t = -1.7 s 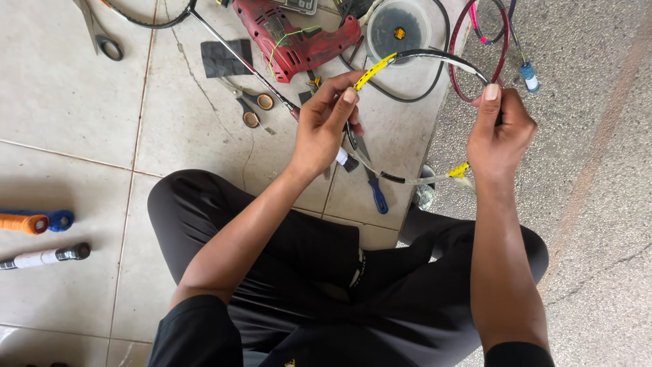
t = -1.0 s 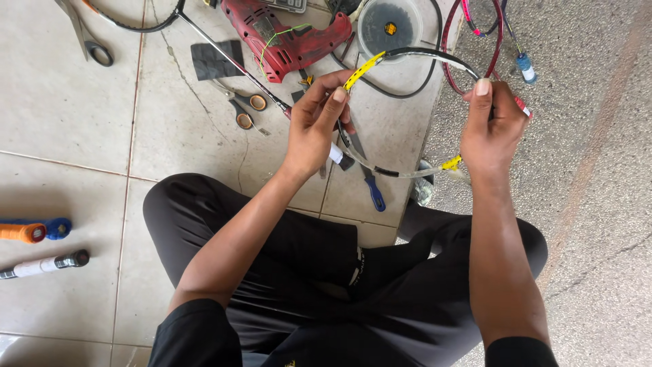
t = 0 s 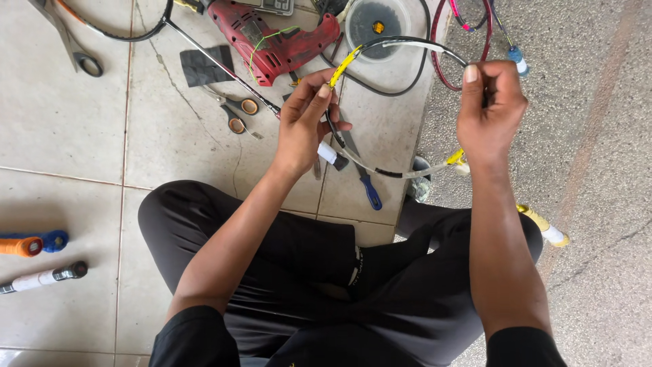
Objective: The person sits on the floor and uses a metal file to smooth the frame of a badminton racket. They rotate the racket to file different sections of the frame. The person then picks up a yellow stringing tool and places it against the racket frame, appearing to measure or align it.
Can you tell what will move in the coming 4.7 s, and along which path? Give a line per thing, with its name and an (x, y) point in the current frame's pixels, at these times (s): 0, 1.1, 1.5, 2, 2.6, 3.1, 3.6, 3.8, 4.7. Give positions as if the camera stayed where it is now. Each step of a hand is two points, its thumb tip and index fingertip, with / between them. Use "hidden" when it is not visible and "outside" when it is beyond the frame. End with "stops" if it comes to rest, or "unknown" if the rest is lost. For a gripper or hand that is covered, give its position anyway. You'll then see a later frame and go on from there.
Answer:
yellow and black badminton racket: (454, 157) (438, 166) (431, 166) (422, 180) (419, 171) (408, 160) (409, 160) (409, 162) (421, 148)
left hand: (328, 89)/(337, 75) (361, 95)/(362, 79) (358, 103)/(351, 92) (396, 141)/(393, 137) (396, 151)/(398, 136) (383, 147)/(379, 164) (393, 172)/(364, 161) (393, 173)/(360, 166) (394, 184)/(384, 163)
right hand: (470, 68)/(472, 78) (445, 98)/(453, 104) (441, 108)/(448, 106) (404, 134)/(425, 125) (402, 149)/(421, 153) (409, 153)/(420, 157) (403, 160)/(414, 154) (403, 166)/(410, 161) (404, 179)/(415, 157)

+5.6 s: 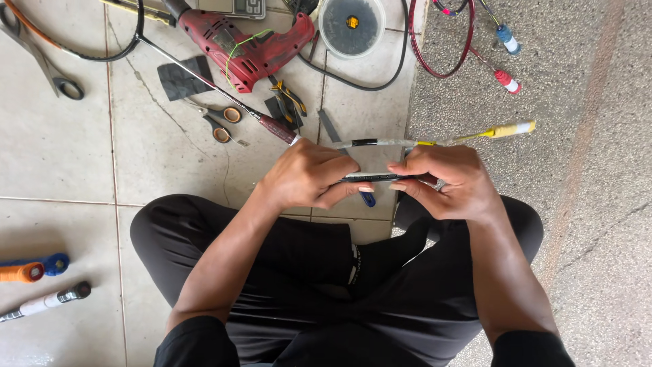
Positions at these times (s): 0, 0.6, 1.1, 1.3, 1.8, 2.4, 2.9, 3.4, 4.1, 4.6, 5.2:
yellow and black badminton racket: (424, 144) (413, 146) (437, 136) (434, 124) (425, 129) (441, 111) (431, 130) (429, 129) (419, 126) (424, 122) (430, 122)
left hand: (369, 187)/(351, 178) (364, 182)/(345, 177) (307, 110)/(304, 132) (296, 96)/(298, 124) (269, 79)/(274, 109) (212, 65)/(223, 23) (249, 65)/(271, 40) (252, 69)/(269, 37) (255, 77)/(261, 40) (211, 110)/(242, 30) (215, 127)/(240, 42)
right hand: (393, 183)/(389, 168) (394, 180)/(406, 152) (449, 127)/(435, 100) (454, 133)/(437, 110) (447, 137)/(445, 118) (456, 120)/(455, 116) (449, 133)/(447, 138) (449, 132)/(453, 141) (444, 129)/(445, 133) (446, 129)/(447, 123) (450, 124)/(453, 118)

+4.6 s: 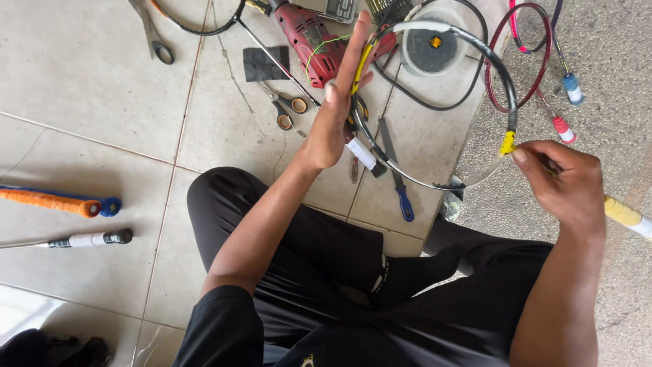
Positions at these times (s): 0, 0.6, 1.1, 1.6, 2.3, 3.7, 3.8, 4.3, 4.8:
yellow and black badminton racket: (507, 144) (515, 145) (514, 147) (510, 145) (502, 145) (456, 95) (458, 95) (494, 145) (560, 110)
metal file with blue handle: (395, 171) (395, 171) (395, 171) (395, 171) (395, 171) (413, 190) (437, 200) (511, 163) (548, 156)
left hand: (329, 89)/(364, 24) (327, 105)/(365, 34) (339, 102)/(378, 43) (359, 84)/(363, 33) (366, 84)/(368, 32) (295, 37)/(327, 38) (296, 37)/(326, 40) (345, 62)/(381, 62) (303, 162)/(310, 159)
right hand: (515, 158)/(515, 152) (521, 154)/(523, 148) (519, 156)/(523, 149) (516, 154)/(518, 151) (508, 155)/(510, 151) (424, 210)/(425, 200) (440, 210)/(440, 204) (467, 169)/(459, 168) (538, 140)/(514, 138)

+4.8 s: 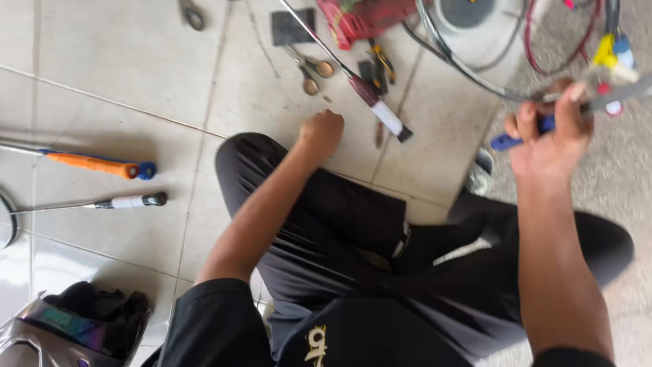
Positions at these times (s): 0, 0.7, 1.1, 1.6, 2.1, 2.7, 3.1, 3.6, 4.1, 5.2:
yellow and black badminton racket: (605, 53) outside outside outside outside outside (648, 129) (643, 122) (640, 123) outside
metal file with blue handle: (589, 107) outside outside outside (590, 207) (581, 144) (545, 156) (520, 153) (529, 145) (526, 143)
left hand: (327, 131)/(333, 129) (533, 132)/(544, 130) (555, 79)/(531, 108) (563, 153)/(533, 140) (519, 89)/(484, 107) (524, 106)/(489, 122) (533, 94)/(495, 114) (528, 89)/(490, 111) (513, 92)/(481, 118) (520, 101)/(488, 122)
right hand: (578, 87)/(551, 89) outside outside outside (521, 233)/(523, 226) (524, 179)/(547, 160) (501, 196)/(518, 179) (483, 194)/(499, 171) (491, 187)/(504, 162) (493, 184)/(501, 161)

